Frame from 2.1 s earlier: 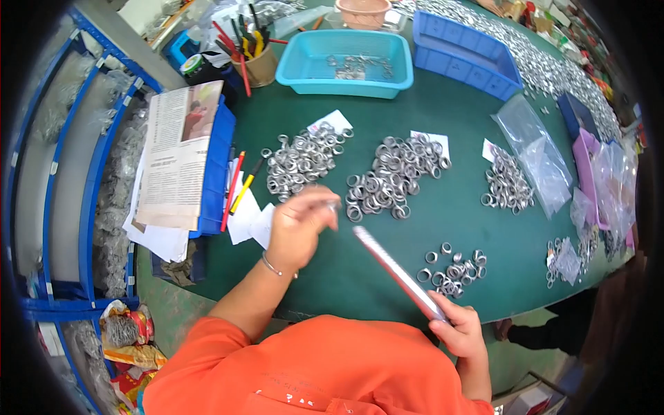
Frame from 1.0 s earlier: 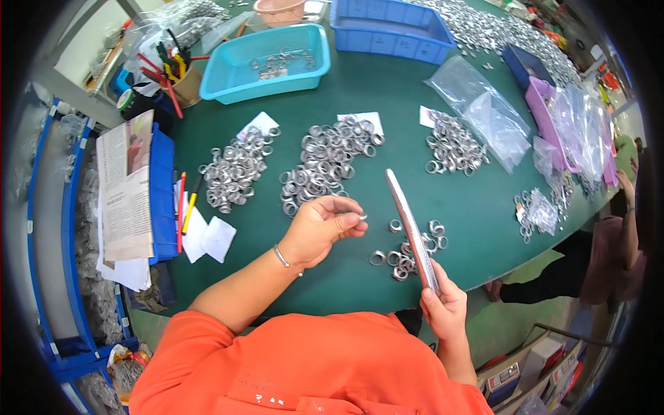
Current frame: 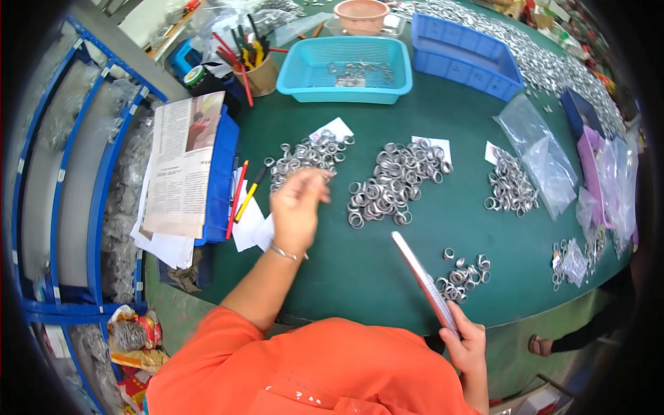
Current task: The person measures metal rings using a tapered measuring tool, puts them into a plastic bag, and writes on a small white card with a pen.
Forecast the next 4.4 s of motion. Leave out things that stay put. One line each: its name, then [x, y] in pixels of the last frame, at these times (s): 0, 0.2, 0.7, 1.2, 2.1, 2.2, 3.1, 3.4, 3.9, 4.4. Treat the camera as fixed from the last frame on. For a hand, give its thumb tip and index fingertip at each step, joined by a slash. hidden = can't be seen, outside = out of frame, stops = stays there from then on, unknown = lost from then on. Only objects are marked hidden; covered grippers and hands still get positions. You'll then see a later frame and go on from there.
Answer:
tapered metal ring sizing stick: [425, 282] [439, 272] [488, 259] [446, 270] [432, 286] [438, 280] [453, 264] [453, 266] [423, 280] [398, 274]
silver metal ring: [448, 253] [448, 253] [448, 253] [415, 218] [321, 165] hidden hidden hidden hidden hidden
silver metal ring: [425, 280] [425, 280] [425, 280] [425, 280] [425, 280] [425, 280] [412, 261] [407, 254] [395, 229] [410, 283]
left hand: [321, 179]/[328, 175] [282, 166]/[280, 161] [435, 253]/[440, 246] [408, 217]/[417, 209] [317, 164]/[320, 160] [291, 157]/[291, 154] [413, 281]/[426, 272] [404, 255]/[410, 248] [387, 231]/[398, 222] [403, 300]/[412, 278]
right hand: [441, 331]/[451, 303] [448, 323]/[459, 298] [476, 318]/[488, 294] [450, 322]/[465, 294] [447, 336]/[454, 308] [449, 332]/[457, 304] [455, 319]/[468, 293] [453, 321]/[468, 293] [436, 327]/[449, 298] [425, 322]/[434, 291]

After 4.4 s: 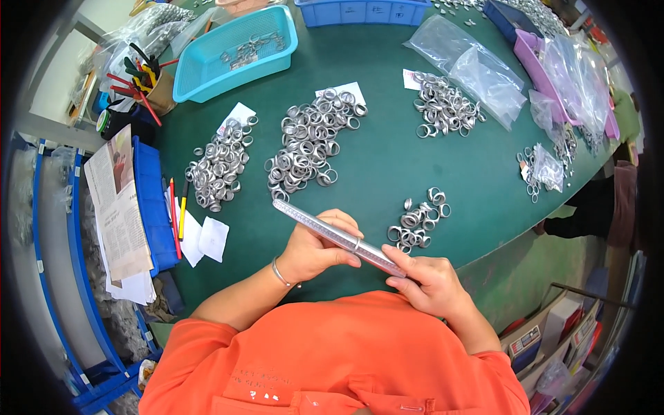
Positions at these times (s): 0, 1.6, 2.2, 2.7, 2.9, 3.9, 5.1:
tapered metal ring sizing stick: [342, 239] [441, 206] [370, 235] [381, 236] [415, 233] [463, 201] [376, 234]
silver metal ring: hidden [401, 210] [386, 246] [391, 244] [356, 149] hidden hidden
silver metal ring: hidden hidden [433, 214] [433, 214] [433, 214] [425, 214] [396, 241]
left hand: [358, 264]/[359, 238] [403, 208]/[403, 203] [379, 262]/[390, 235] [385, 253]/[395, 229] [362, 151]/[367, 148] [419, 221]/[421, 210] [383, 262]/[397, 231]
right hand: [392, 280]/[387, 246] [449, 263]/[456, 233] [412, 285]/[416, 249] [416, 285]/[421, 249] [438, 286]/[437, 252] [464, 259]/[466, 232] [412, 284]/[418, 247]

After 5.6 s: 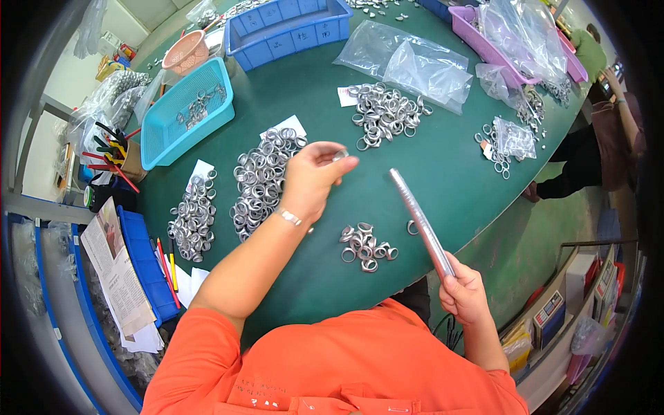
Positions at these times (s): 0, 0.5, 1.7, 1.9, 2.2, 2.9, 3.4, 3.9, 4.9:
tapered metal ring sizing stick: [423, 223] [447, 201] [328, 254] [329, 254] [339, 249] [435, 197] [401, 208] [360, 247] [416, 203]
silver metal ring: [413, 227] [413, 227] [337, 261] [339, 260] [347, 254] [363, 136] hidden hidden hidden
silver metal ring: hidden hidden hidden hidden hidden hidden [350, 217] [324, 225] [358, 157]
left hand: [350, 158]/[341, 147] [408, 209]/[411, 191] [339, 276]/[332, 245] [340, 276]/[338, 246] [343, 261]/[346, 236] [363, 143]/[364, 135] [346, 215]/[347, 222] [318, 235]/[316, 200] [355, 157]/[354, 154]
right hand: [441, 281]/[433, 254] [457, 257]/[453, 234] [379, 294]/[371, 260] [380, 293]/[372, 259] [388, 292]/[382, 256] [445, 252]/[443, 229] [422, 264]/[421, 234] [397, 288]/[393, 254] [432, 262]/[429, 234]

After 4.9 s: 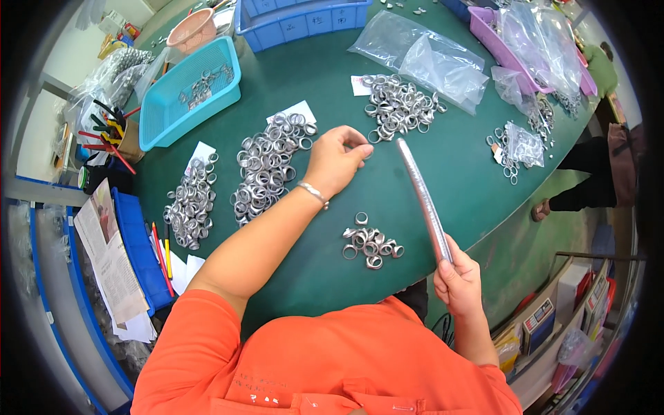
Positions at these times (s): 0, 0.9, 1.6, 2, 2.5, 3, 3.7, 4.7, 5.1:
tapered metal ring sizing stick: [426, 201] [414, 200] [371, 239] [354, 246] [371, 237] [398, 196] [350, 257] [429, 198] [420, 192]
silver metal ring: [361, 218] [353, 215] [308, 191] [324, 233] [172, 217] hidden hidden hidden hidden
silver metal ring: hidden hidden hidden hidden hidden [343, 238] [289, 234] [375, 148] hidden
left hand: [367, 148]/[366, 145] [354, 217]/[352, 213] [311, 200]/[317, 178] [328, 251]/[330, 222] [191, 213]/[180, 204] [322, 237]/[323, 230] [293, 245]/[287, 212] [377, 159]/[373, 142] [348, 237]/[350, 223]
right hand: [438, 262]/[436, 233] [428, 261]/[428, 231] [402, 282]/[405, 247] [397, 289]/[395, 254] [412, 284]/[405, 253] [425, 259]/[423, 224] [394, 292]/[384, 258] [441, 259]/[440, 230] [434, 253]/[434, 223]

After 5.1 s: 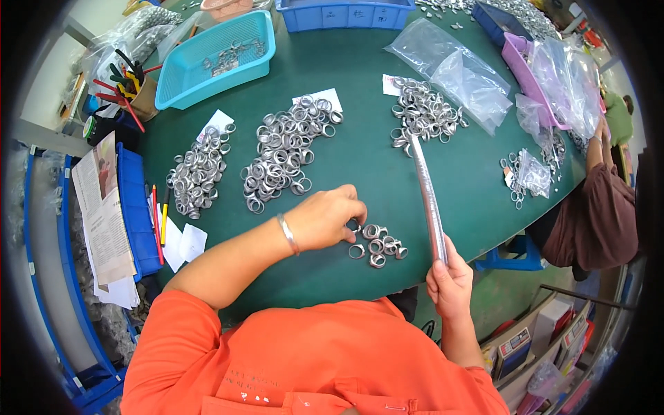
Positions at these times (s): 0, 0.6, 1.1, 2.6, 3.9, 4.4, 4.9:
tapered metal ring sizing stick: [431, 200] [354, 240] [317, 247] [426, 195] [336, 249] [332, 246] [414, 208]
silver metal ring: [354, 224] [277, 192] [326, 255] hidden hidden hidden hidden
silver metal ring: hidden hidden hidden [365, 234] [338, 250] [336, 248] [298, 176]
left hand: [353, 233]/[358, 218] [277, 200]/[284, 177] [328, 271]/[333, 244] [361, 236]/[361, 227] [333, 267]/[340, 241] [337, 264]/[341, 239] [297, 186]/[301, 166]
right hand: [435, 261]/[438, 233] [389, 285]/[389, 252] [370, 291]/[362, 255] [434, 258]/[436, 228] [383, 290]/[378, 254] [383, 288]/[377, 252] [430, 267]/[432, 236]

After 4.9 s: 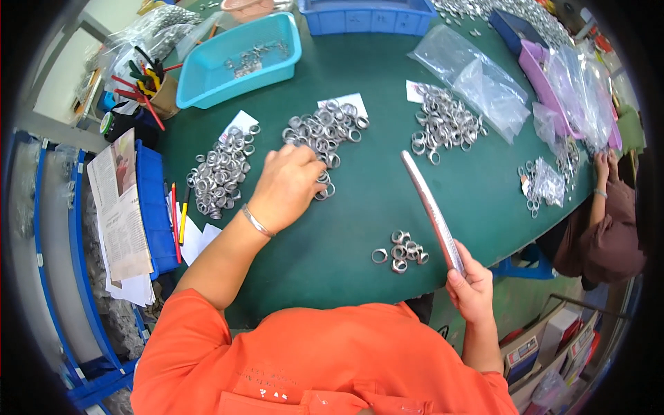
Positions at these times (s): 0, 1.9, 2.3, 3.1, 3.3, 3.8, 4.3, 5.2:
tapered metal ring sizing stick: [435, 213] [370, 251] [386, 244] [361, 246] [401, 229] [437, 220] [441, 215] [430, 206]
silver metal ring: [380, 255] [370, 248] [331, 191] [376, 254] [414, 238] [449, 232] [409, 153] hidden
silver metal ring: hidden hidden hidden hidden hidden hidden [394, 236] [377, 235]
left hand: [321, 187]/[326, 167] [369, 260]/[371, 239] [325, 194]/[334, 178] [376, 276]/[383, 248] [409, 249]/[415, 231] [444, 242]/[448, 228] [409, 162]/[410, 145] [375, 239]/[381, 229]
right hand: [448, 271]/[451, 241] [414, 299]/[408, 266] [421, 289]/[420, 255] [406, 291]/[403, 256] [437, 288]/[430, 252] [462, 283]/[446, 253] [449, 270]/[459, 242] [440, 269]/[449, 239]

